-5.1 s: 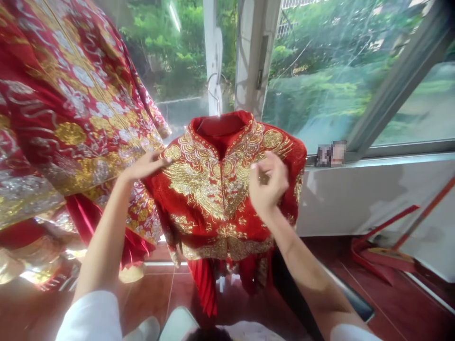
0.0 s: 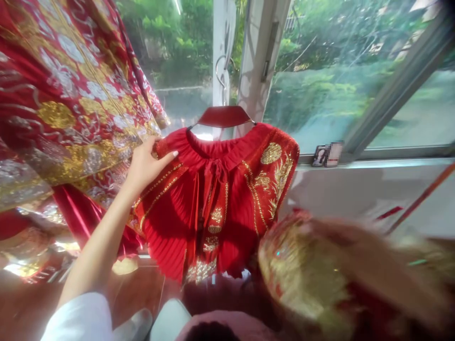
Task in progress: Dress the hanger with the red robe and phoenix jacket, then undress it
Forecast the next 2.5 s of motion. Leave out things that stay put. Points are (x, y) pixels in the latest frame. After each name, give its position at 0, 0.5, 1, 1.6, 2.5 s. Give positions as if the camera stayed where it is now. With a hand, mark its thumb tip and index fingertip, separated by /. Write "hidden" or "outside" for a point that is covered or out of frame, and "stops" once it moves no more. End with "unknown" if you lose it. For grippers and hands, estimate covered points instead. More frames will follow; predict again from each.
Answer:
red pleated robe skirt with gold embroidery: (215, 204) (218, 200) (220, 205) (223, 213) (224, 209)
left hand: (175, 152)/(165, 140) (206, 186)/(208, 188) (216, 231)/(217, 226) (222, 245)/(209, 238) (210, 192)/(212, 200)

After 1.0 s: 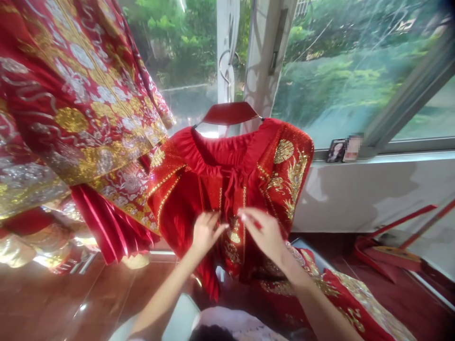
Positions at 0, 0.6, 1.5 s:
left hand: (223, 230)/(224, 225) (229, 244)/(217, 237) (216, 191)/(219, 199)
right hand: (238, 230)/(233, 227) (231, 215)/(236, 214) (224, 198)/(222, 203)

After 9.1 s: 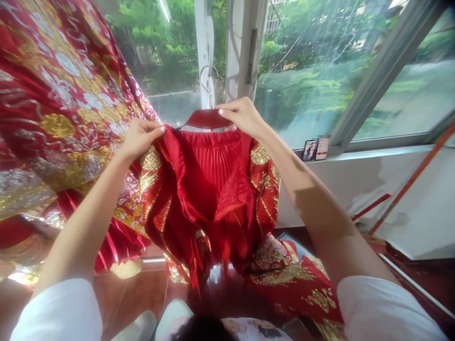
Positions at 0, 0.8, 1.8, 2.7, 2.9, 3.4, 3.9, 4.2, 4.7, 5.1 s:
red pleated robe skirt with gold embroidery: (211, 207) (217, 201) (220, 200) (217, 197) (219, 198) (219, 194) stops
right hand: (215, 112)/(210, 109) (252, 117)/(247, 126) (248, 121)/(245, 117) (280, 150)/(279, 162) (243, 188)/(249, 196) (222, 189)/(222, 196) (222, 232)/(222, 226) (218, 230)/(217, 230) unknown

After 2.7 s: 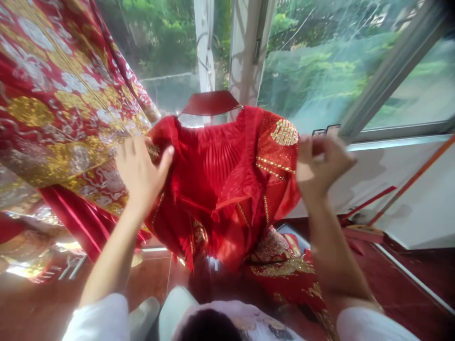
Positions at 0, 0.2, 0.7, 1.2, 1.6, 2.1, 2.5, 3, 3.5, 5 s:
red pleated robe skirt with gold embroidery: (217, 194) (219, 195) (220, 190) (220, 190) (220, 190) (222, 189) (221, 190) (222, 188) (220, 187) (219, 184)
left hand: (174, 152)/(158, 145) (185, 184)/(178, 190) (212, 189)/(210, 189) (218, 222)/(211, 214) (217, 226)/(219, 229) (216, 241)/(218, 243) (216, 239)/(219, 235) (210, 234)/(214, 228) (212, 211)/(207, 210) (205, 203)/(197, 196)
right hand: (290, 141)/(288, 155) (246, 184)/(253, 193) (222, 184)/(223, 191) (222, 228)/(222, 222) (218, 225)/(217, 225) unknown

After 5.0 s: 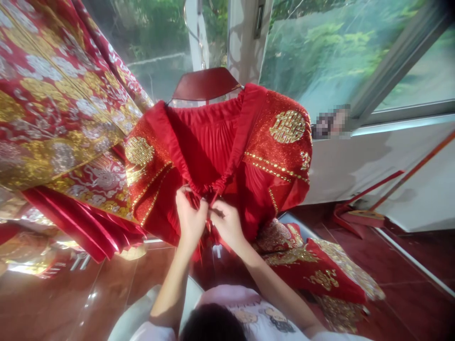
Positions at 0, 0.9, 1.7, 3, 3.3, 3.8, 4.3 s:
red pleated robe skirt with gold embroidery: (217, 178) (217, 181) (218, 195) (218, 198) (221, 201) (218, 204) (216, 204)
left hand: (202, 200)/(194, 192) (161, 213)/(155, 212) (189, 189)/(175, 185) (199, 154)/(207, 149) (183, 139)/(176, 141) (156, 142)/(162, 142) (209, 137)/(208, 143)
right hand: (207, 210)/(210, 217) (212, 213)/(215, 217) (235, 187)/(233, 189) (218, 143)/(221, 147) (236, 130)/(234, 129) (233, 152)/(231, 137) (212, 134)/(199, 90)

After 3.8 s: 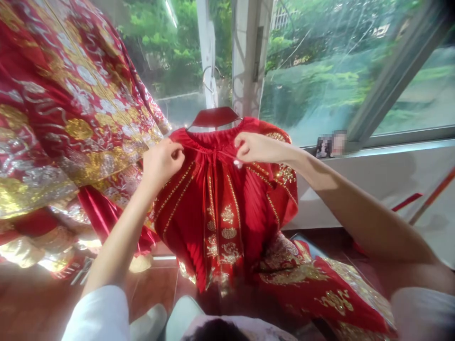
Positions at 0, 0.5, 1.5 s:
left hand: (179, 154)/(182, 155) (218, 152)/(216, 156) (201, 154)/(197, 157)
right hand: (236, 162)/(234, 152) (220, 150)/(211, 120) (231, 143)/(230, 121)

